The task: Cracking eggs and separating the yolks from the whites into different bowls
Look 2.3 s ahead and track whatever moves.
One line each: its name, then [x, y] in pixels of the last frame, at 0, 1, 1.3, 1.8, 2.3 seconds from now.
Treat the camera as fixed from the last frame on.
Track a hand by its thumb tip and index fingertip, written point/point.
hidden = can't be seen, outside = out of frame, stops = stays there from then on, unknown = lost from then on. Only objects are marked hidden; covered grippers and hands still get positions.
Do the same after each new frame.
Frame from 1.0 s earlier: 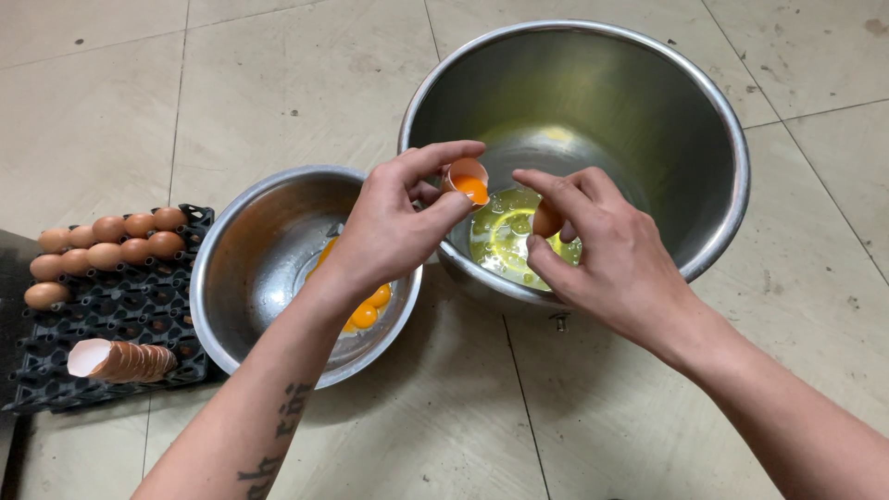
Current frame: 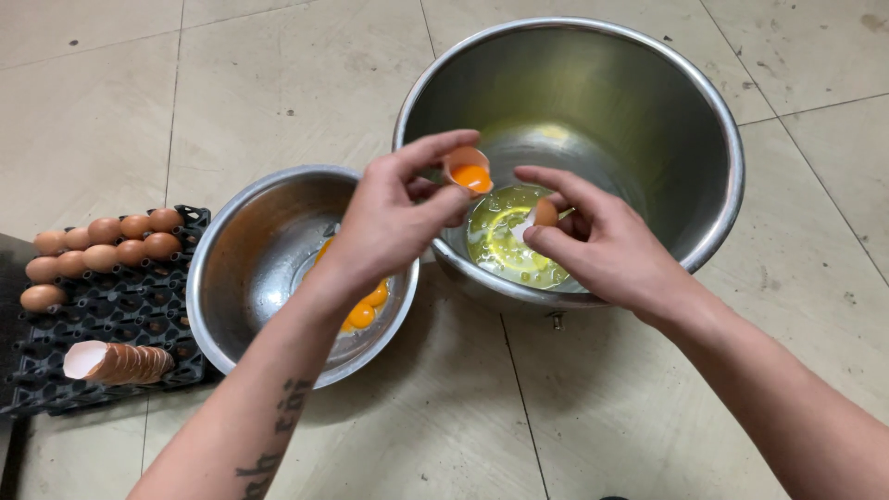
brown eggshell half: [467, 167] [287, 208] [383, 211] [221, 247] [106, 329]
brown eggshell half: [542, 217] [541, 191] [453, 215] [223, 252] [110, 333]
left hand: [467, 197]/[477, 139] [299, 222]/[281, 191] [396, 251]/[377, 175] [236, 270]/[211, 229] [117, 345]/[36, 321]
right hand: [537, 238]/[515, 177] [547, 225]/[541, 163] [463, 254]/[450, 188] [392, 300]/[380, 232] [377, 307]/[375, 258]

